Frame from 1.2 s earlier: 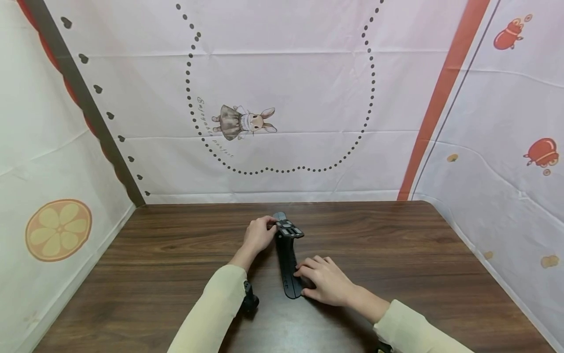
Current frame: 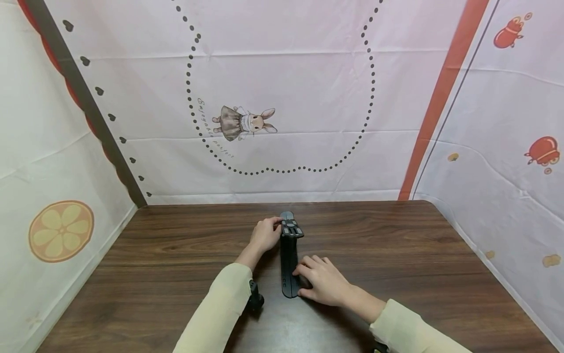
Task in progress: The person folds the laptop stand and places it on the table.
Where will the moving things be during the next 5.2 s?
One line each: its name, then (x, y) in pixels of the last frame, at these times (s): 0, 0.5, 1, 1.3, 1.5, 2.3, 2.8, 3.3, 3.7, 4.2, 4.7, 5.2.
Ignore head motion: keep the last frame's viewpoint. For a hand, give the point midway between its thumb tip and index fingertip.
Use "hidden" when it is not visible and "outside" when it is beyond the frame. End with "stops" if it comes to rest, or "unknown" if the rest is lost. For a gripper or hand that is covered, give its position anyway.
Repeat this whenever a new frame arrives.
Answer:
left hand: (279, 221) (277, 227) (278, 236) (279, 239) (279, 240) (280, 242) (280, 242) (280, 243) (280, 239) (281, 234) (281, 231) (281, 229)
right hand: (292, 286) (294, 281) (299, 263) (298, 251) (296, 248) (294, 245) (293, 245) (292, 243) (293, 241) (292, 238) (292, 235) (292, 233)

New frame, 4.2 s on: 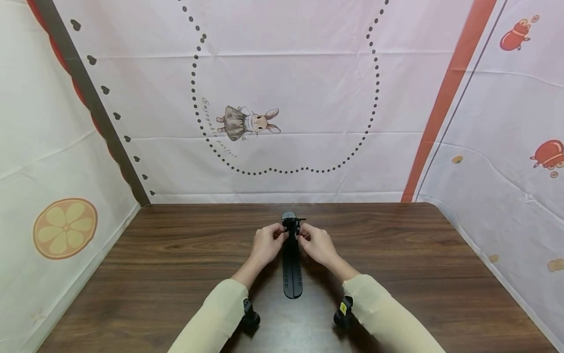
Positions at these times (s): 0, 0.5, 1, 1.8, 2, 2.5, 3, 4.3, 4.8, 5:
left hand: (284, 234) (284, 231) (283, 229) (283, 225) (283, 224) (282, 223) (281, 221) (283, 222) (282, 226) (282, 228)
right hand: (295, 238) (295, 235) (294, 233) (294, 228) (294, 228) (294, 225) (296, 223) (295, 222) (294, 227) (294, 228)

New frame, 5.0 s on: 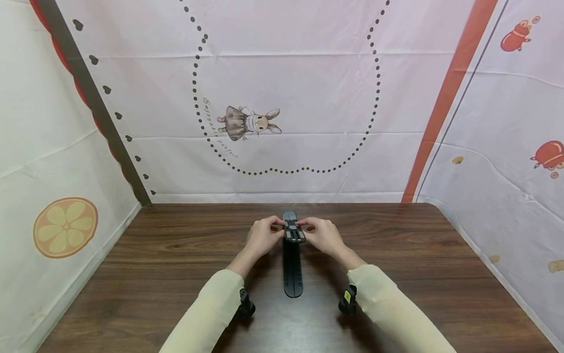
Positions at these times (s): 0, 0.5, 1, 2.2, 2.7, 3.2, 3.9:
left hand: (283, 228) (283, 233) (282, 237) (281, 242) (281, 244) (281, 248) (280, 248)
right hand: (294, 228) (295, 233) (294, 238) (295, 242) (295, 243) stops

